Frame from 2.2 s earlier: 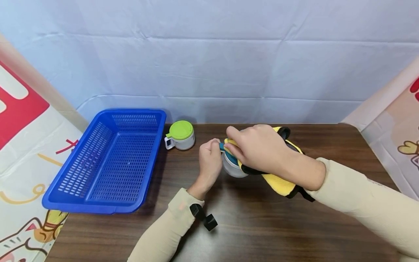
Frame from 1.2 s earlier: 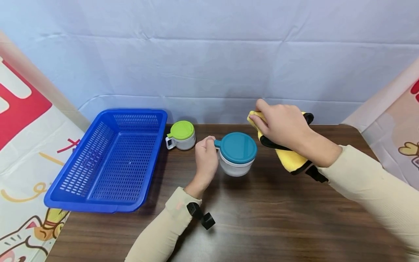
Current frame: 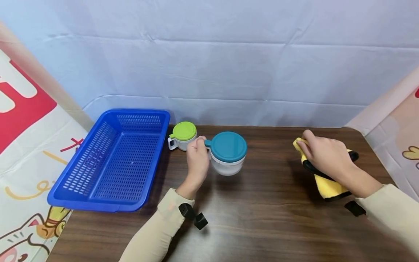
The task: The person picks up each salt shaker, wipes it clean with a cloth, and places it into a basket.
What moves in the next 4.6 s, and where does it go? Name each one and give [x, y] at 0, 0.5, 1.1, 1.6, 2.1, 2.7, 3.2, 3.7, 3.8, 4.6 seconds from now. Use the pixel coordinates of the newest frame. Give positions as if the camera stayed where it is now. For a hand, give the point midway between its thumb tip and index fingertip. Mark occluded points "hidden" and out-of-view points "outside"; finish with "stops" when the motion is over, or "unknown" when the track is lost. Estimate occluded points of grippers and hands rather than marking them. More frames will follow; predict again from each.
salt shaker with teal lid: [228, 152] [226, 152] [221, 151] [210, 151] [180, 150] [159, 144] [138, 132] [133, 123] [131, 123] hidden
yellow cloth with black trim: [323, 177] [330, 192] [338, 192] [338, 194] [338, 194] [338, 194] [338, 194] [339, 194] [339, 194] hidden
left hand: [209, 146] [207, 146] [202, 145] [191, 146] [158, 143] [134, 136] [117, 124] [115, 116] [115, 115] unknown
right hand: [307, 144] [315, 161] [311, 169] stops

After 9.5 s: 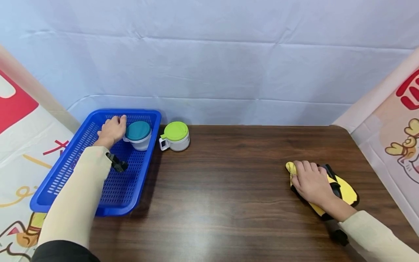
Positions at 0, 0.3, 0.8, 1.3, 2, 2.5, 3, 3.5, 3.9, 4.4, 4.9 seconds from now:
left hand: [128, 118] [127, 115] [136, 111] [150, 110] [173, 114] [184, 121] [197, 126] [199, 133] [190, 134] [179, 139] [170, 138]

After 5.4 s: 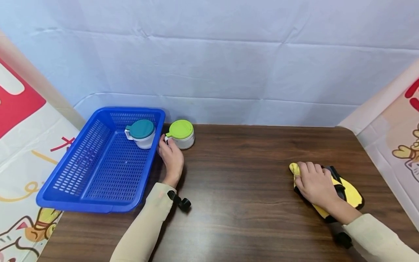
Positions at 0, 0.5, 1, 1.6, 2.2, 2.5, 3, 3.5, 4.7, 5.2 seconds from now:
salt shaker with green lid: [181, 134] [184, 134] [185, 133] [184, 133] [183, 133] [183, 134] [182, 135] [188, 132] [214, 133] [223, 134]
yellow cloth with black trim: [331, 192] [331, 192] [331, 192] [329, 191] [325, 192] [324, 193] [320, 194] [313, 190] [295, 180] [280, 176]
left hand: [172, 137] [176, 140] [179, 141] [179, 143] [178, 144] [178, 144] [175, 141] [180, 139] [201, 137] [207, 138]
right hand: [303, 170] [303, 170] [303, 169] [301, 172] [304, 174] [306, 173] [307, 172] [307, 168] [289, 160] [279, 157]

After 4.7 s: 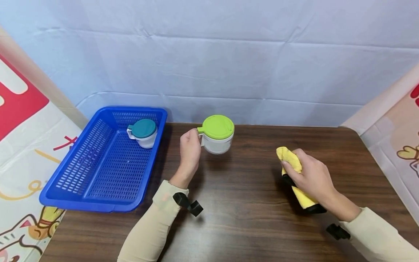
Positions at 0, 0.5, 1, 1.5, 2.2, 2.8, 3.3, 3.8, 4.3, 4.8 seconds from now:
salt shaker with green lid: [217, 133] [227, 135] [231, 135] [237, 136] [239, 133] [240, 133] [238, 133] [237, 135] [235, 137] [233, 140]
yellow cloth with black trim: [297, 180] [283, 177] [268, 179] [247, 179] [241, 174] [243, 173] [244, 174] [248, 174] [254, 176] [265, 174]
left hand: [203, 136] [209, 137] [215, 139] [218, 140] [218, 141] [220, 142] [220, 142] [218, 142] [217, 142] [214, 142]
right hand: [291, 161] [282, 158] [267, 163] [245, 162] [240, 153] [241, 152] [243, 153] [246, 155] [252, 155] [265, 153]

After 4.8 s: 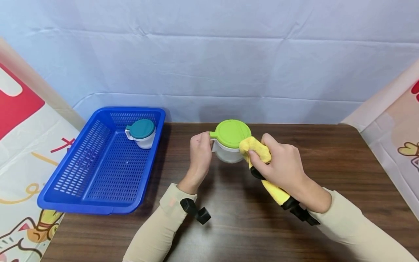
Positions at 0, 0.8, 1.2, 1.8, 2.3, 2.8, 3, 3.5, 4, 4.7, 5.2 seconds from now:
salt shaker with green lid: [232, 140] [231, 142] [232, 143] [232, 143] [230, 141] [230, 140] [230, 140] [231, 139] [233, 137] [238, 131] [240, 132]
yellow cloth with black trim: [265, 173] [268, 169] [269, 165] [268, 162] [268, 158] [271, 159] [272, 159] [273, 164] [259, 175] [238, 172] [238, 171]
right hand: [265, 153] [266, 145] [267, 141] [267, 139] [269, 135] [272, 135] [274, 136] [274, 142] [260, 152] [237, 152] [238, 149]

